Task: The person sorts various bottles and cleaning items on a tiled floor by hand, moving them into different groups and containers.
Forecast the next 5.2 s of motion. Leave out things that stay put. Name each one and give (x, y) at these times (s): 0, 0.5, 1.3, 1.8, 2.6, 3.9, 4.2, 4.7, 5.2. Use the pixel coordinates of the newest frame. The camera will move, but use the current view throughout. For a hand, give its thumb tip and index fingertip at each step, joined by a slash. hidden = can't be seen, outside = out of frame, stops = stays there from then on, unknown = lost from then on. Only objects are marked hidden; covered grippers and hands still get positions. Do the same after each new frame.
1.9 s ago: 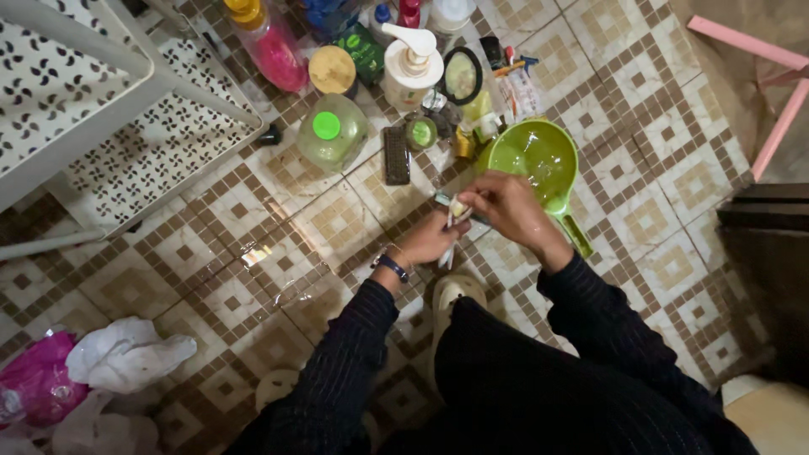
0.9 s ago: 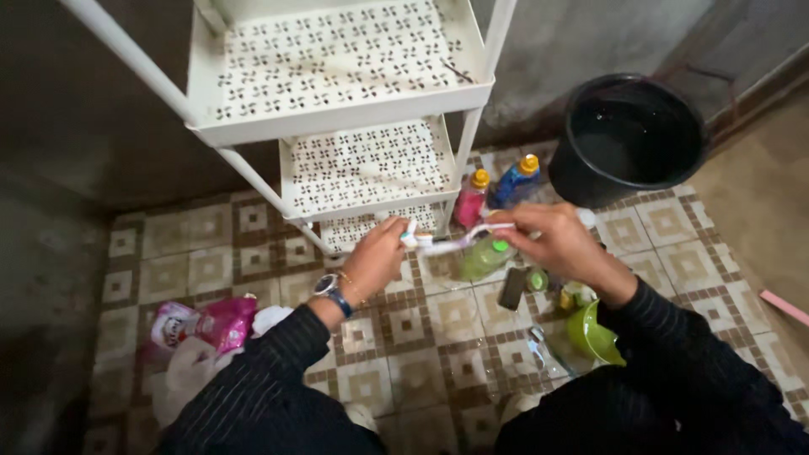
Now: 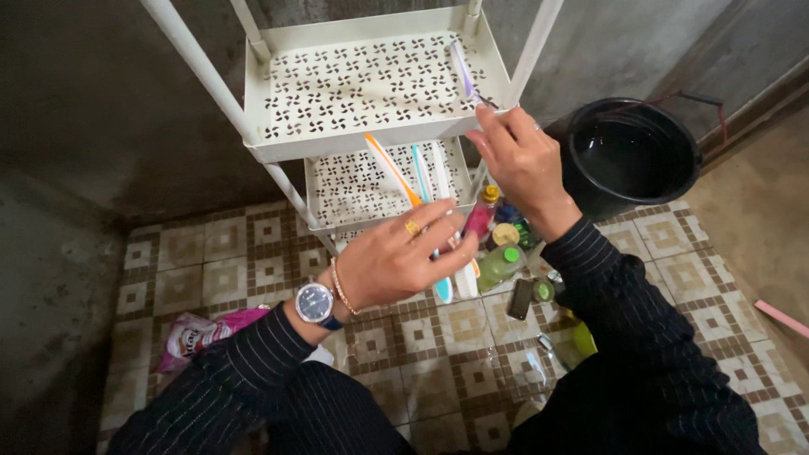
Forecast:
purple toothbrush: (464, 73) (461, 97) (464, 74) stops
orange toothbrush: (411, 196) (401, 129) (425, 79) (461, 78) (457, 100) stops
bunch of blue and white toothbrushes: (435, 215) (431, 144) (416, 98) (428, 94) (434, 103) hidden hidden hidden hidden
red toothbrush: (608, 283) (608, 283) (608, 283) (608, 283) (608, 283) (608, 283) (608, 283) (593, 293) (660, 273)
left hand: (444, 248)/(464, 236) (436, 173)/(460, 159) (413, 109)/(441, 88) (426, 120)/(450, 97) (418, 132)/(451, 90) (513, 317)/(524, 306) (573, 329)/(580, 322) (587, 316)/(592, 311) (646, 287)/(647, 259)
right hand: (471, 135)/(477, 109) (477, 147)/(478, 105) (473, 117)/(486, 114) (474, 120)/(483, 121) (485, 144)/(484, 118) (621, 279)/(627, 277) (642, 299)/(641, 297) (600, 278)/(609, 283) (667, 264)/(673, 262)

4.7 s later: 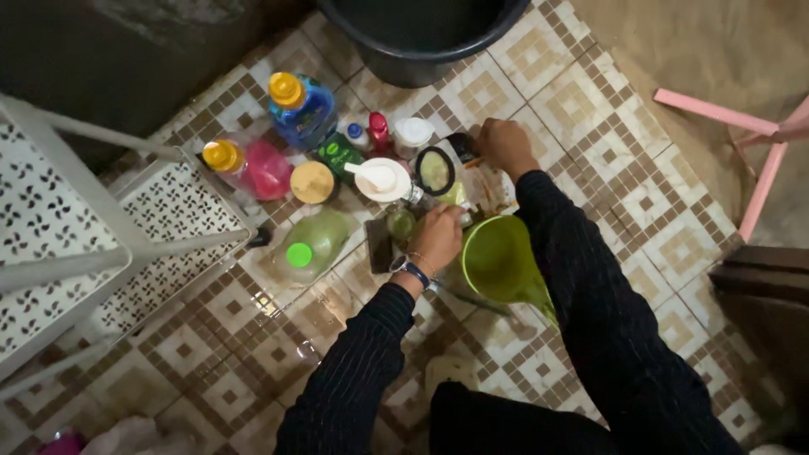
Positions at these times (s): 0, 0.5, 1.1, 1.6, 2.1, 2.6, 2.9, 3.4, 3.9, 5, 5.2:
red toothbrush: (473, 161) (525, 148) (429, 290) (460, 302) (458, 312) (462, 294) (453, 291) (448, 311) (265, 387) hidden hidden
left hand: (457, 222)/(463, 211) (510, 176)/(503, 134) (425, 267)/(439, 264) (464, 286)/(470, 276) (457, 303)/(477, 290) (452, 304)/(463, 291) (450, 295)/(462, 292) (452, 304)/(459, 299) (285, 348)/(287, 337) outside/(16, 377) (190, 342)/(194, 331)
right hand: (476, 137)/(489, 138) (533, 126)/(541, 118) (490, 262)/(498, 266) (482, 285)/(483, 278) (471, 307)/(463, 297) (488, 300)/(481, 280) (496, 260)/(495, 274) (459, 311)/(453, 300) (313, 409)/(293, 395) unknown

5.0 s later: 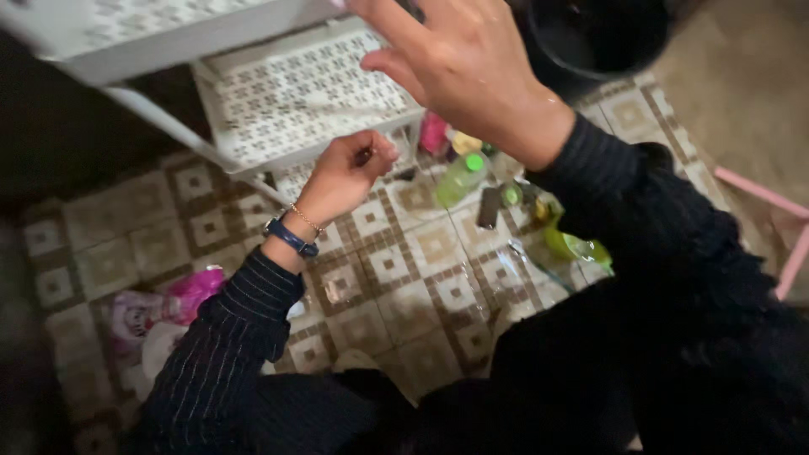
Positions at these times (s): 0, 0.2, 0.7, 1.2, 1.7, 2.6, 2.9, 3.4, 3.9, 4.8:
small green jar: (511, 196) (511, 196) (507, 202) (517, 200) (538, 96) outside outside stops
white and orange packet: (606, 184) (606, 184) (606, 184) (606, 184) (606, 184) (606, 184) (606, 184) (606, 184) (606, 184) (556, 202)
blue razor: (607, 214) (607, 214) (607, 214) (607, 214) (607, 214) (607, 214) (607, 214) (607, 214) (607, 214) (572, 195)
left hand: (393, 157)/(391, 164) (424, 209)/(419, 208) (446, 266)/(443, 263) (461, 246)/(459, 241) (410, 175)/(403, 175) outside/(11, 73) (190, 208)/(164, 196) (515, 236)/(507, 234) (573, 198)/(573, 192) (561, 202)/(553, 207)

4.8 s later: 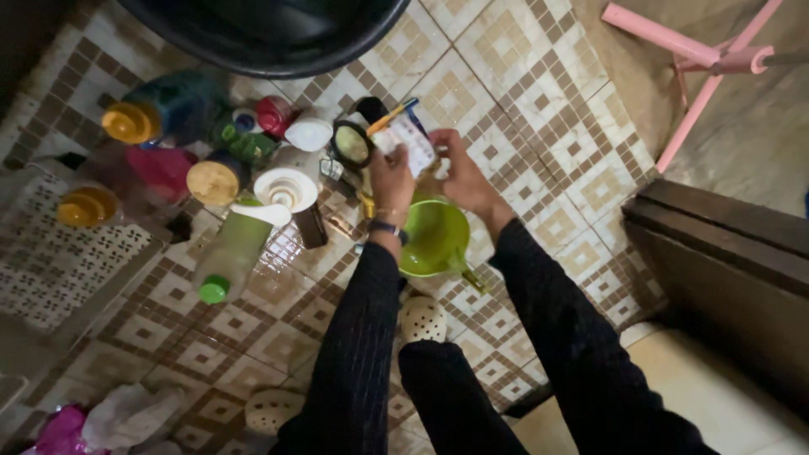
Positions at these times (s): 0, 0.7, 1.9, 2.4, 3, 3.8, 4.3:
white and orange packet: (403, 140) (401, 189) hidden hidden hidden hidden hidden
blue razor: (421, 124) (454, 119) hidden hidden hidden hidden hidden
left hand: (409, 143)/(403, 142) (383, 197)/(393, 182) unknown
right hand: (426, 174)/(437, 141) (451, 150)/(451, 148) unknown

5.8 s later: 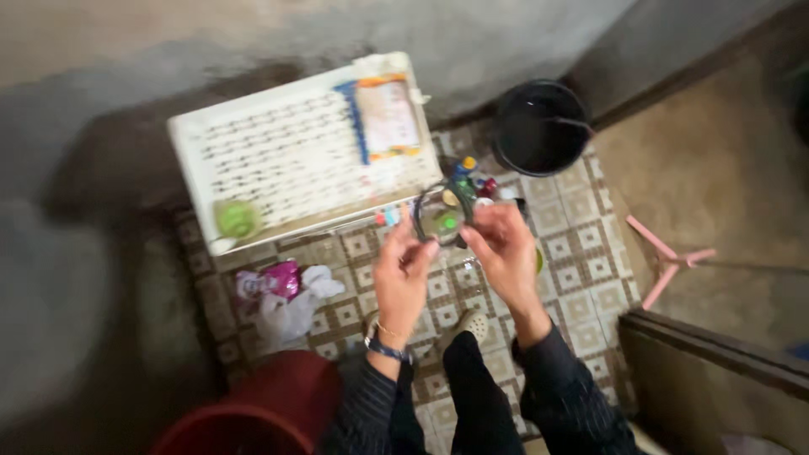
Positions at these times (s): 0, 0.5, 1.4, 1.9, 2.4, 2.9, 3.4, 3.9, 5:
black ring band: (444, 214) (314, 120) (297, 114) stops
small dark stone: hidden hidden hidden hidden (491, 237) (491, 269) (466, 269) (466, 273) (471, 273)
dark teal toothbrush: (518, 251) (518, 251) (518, 251) (518, 251) (518, 251) (503, 265) (489, 278) stops
left hand: (431, 245)/(410, 220) (311, 143)/(292, 129) (462, 263)/(463, 252) (482, 267)/(484, 261) (494, 246)/(481, 232) (488, 261)/(491, 261) (459, 267)/(464, 261) (459, 268)/(468, 264) (467, 279)/(467, 268)
right hand: (464, 230)/(478, 212) (335, 145)/(332, 121) (493, 269)/(490, 263) (526, 263)/(523, 260) (517, 284)/(520, 286) (498, 280)/(496, 277) (488, 290)/(494, 286) (487, 294)/(485, 274) (485, 295)/(486, 276)

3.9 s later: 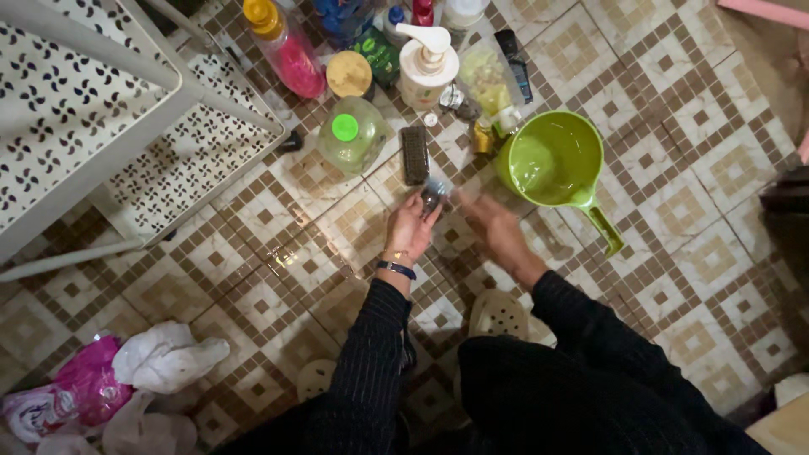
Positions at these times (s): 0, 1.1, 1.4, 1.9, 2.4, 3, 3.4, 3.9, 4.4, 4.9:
small dark stone: (430, 201) (438, 198) (430, 200) (436, 186) (399, 177) (252, 141) hidden hidden hidden hidden
dark teal toothbrush: (453, 198) (465, 195) (458, 202) (476, 200) (431, 215) (275, 269) hidden hidden hidden (688, 39)
left hand: (418, 195)/(431, 184) (437, 209)/(433, 191) (438, 210)/(427, 184) (445, 191)/(437, 170) (547, 161)/(545, 150) (316, 161)/(327, 106) unknown
right hand: (478, 225)/(464, 190) (475, 229)/(466, 193) (479, 232)/(467, 200) (477, 226)/(478, 203) (476, 239)/(475, 225) (457, 217)/(414, 187) (291, 156)/(226, 131) (297, 283)/(271, 239) (532, 231)/(485, 190) (597, 228)/(587, 213)

